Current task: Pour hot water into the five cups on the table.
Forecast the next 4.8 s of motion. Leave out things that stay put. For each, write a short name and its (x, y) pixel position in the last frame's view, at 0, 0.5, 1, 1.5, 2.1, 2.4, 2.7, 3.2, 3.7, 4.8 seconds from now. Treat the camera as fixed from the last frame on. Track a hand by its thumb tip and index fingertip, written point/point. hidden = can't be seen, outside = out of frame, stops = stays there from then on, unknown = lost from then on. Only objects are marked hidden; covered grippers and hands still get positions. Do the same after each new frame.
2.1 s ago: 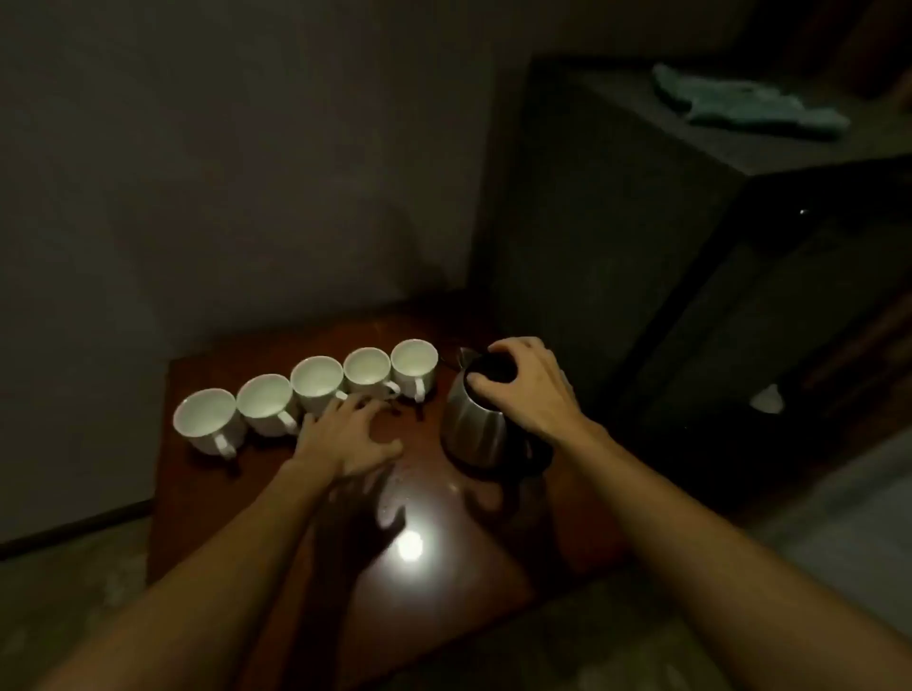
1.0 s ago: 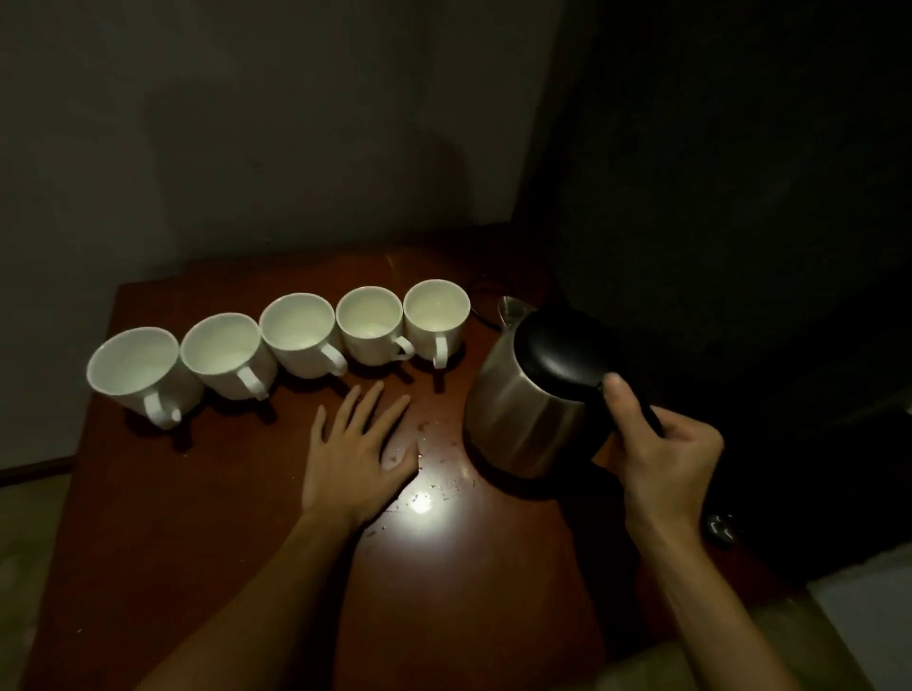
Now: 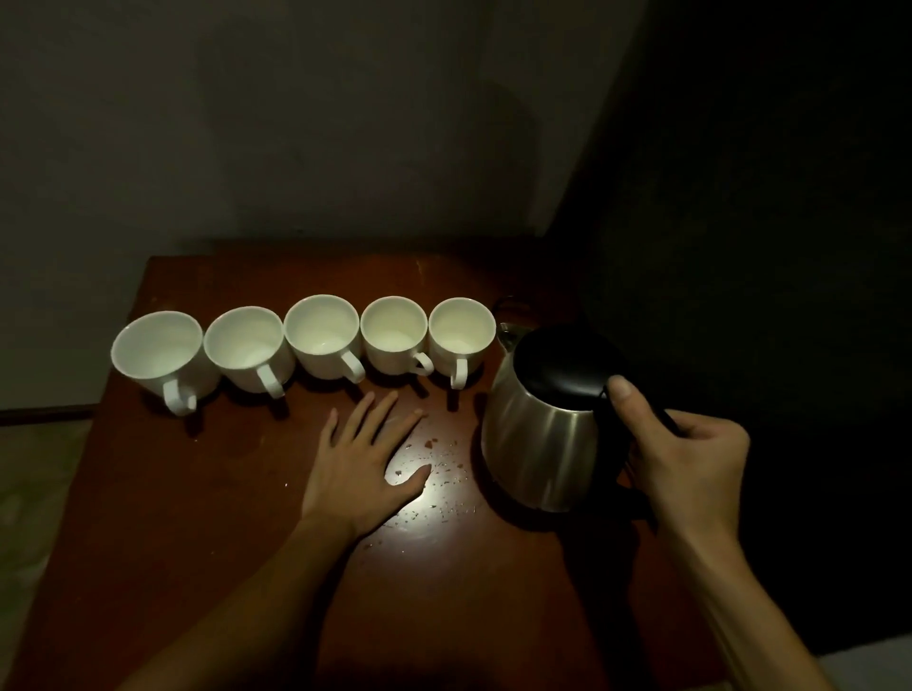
stainless steel kettle with black lid and handle: (556, 419) (551, 416) (544, 407) (544, 402) (545, 399) stops
right hand: (618, 386)/(631, 462) (609, 372)/(623, 445) (589, 359)/(608, 421) (579, 345)/(606, 417) (577, 346)/(602, 416) (572, 348)/(600, 416) (576, 345)/(600, 415) (573, 342)/(601, 415) (582, 341)/(609, 413) (582, 333)/(602, 326)

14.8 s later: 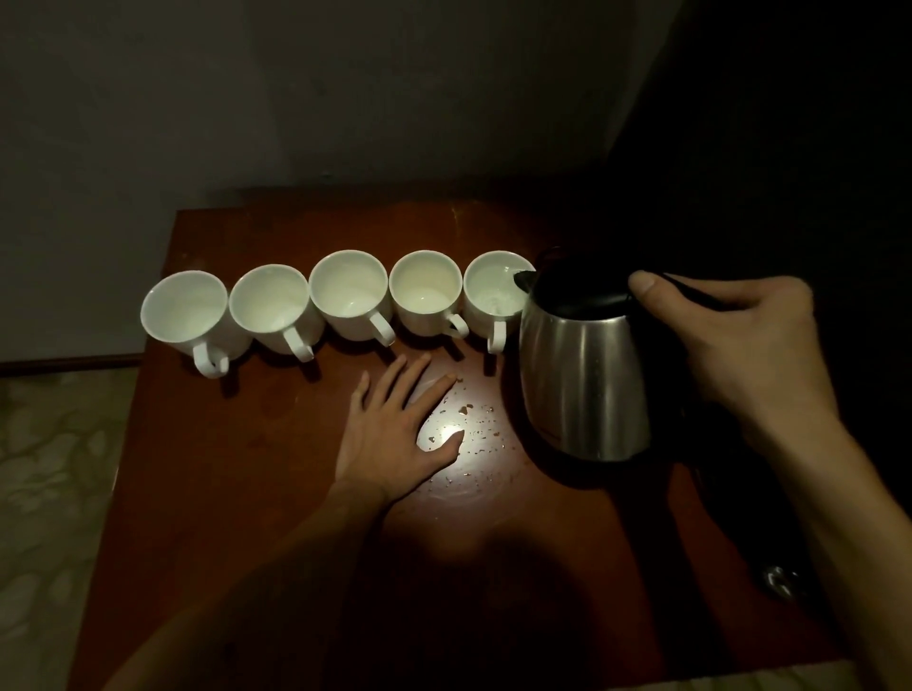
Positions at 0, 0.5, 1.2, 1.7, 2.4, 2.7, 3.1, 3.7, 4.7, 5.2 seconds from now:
stainless steel kettle with black lid and handle: (593, 355) (592, 355) (591, 356) (594, 368) (548, 421) (493, 419) (455, 419) (452, 407) (444, 388) (451, 389)
left hand: (460, 429)/(449, 368) (461, 429)/(450, 369) (460, 429)/(449, 368) (461, 428)/(450, 367) (455, 429)/(448, 369) (401, 434)/(405, 372) (358, 458)/(367, 396) stops
right hand: (642, 270)/(655, 274) (637, 272)/(651, 276) (645, 275)/(652, 275) (670, 300)/(679, 286) (666, 374)/(678, 341) (600, 366)/(630, 327) (533, 361)/(579, 332) (502, 323)/(546, 322) (482, 292)/(530, 298) (491, 296)/(535, 304)

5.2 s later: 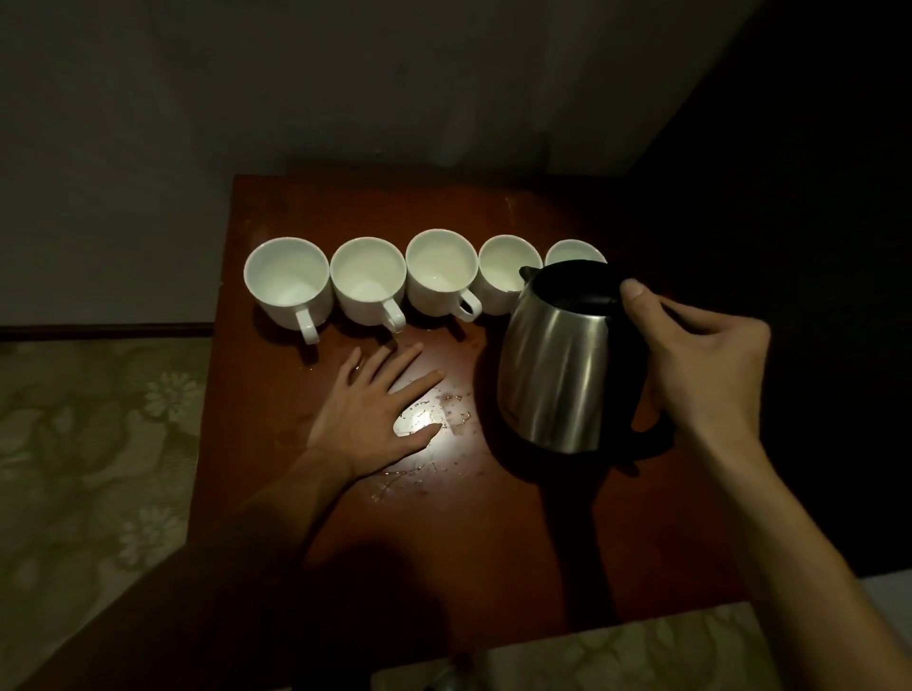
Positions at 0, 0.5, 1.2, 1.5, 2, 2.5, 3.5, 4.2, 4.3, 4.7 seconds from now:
right hand: (637, 277)/(644, 287) (634, 269)/(637, 282) (631, 276)/(641, 286) (633, 274)/(641, 286) (630, 271)/(636, 285) (624, 268)/(627, 287) (623, 267)/(614, 293) (625, 267)/(626, 287) stops

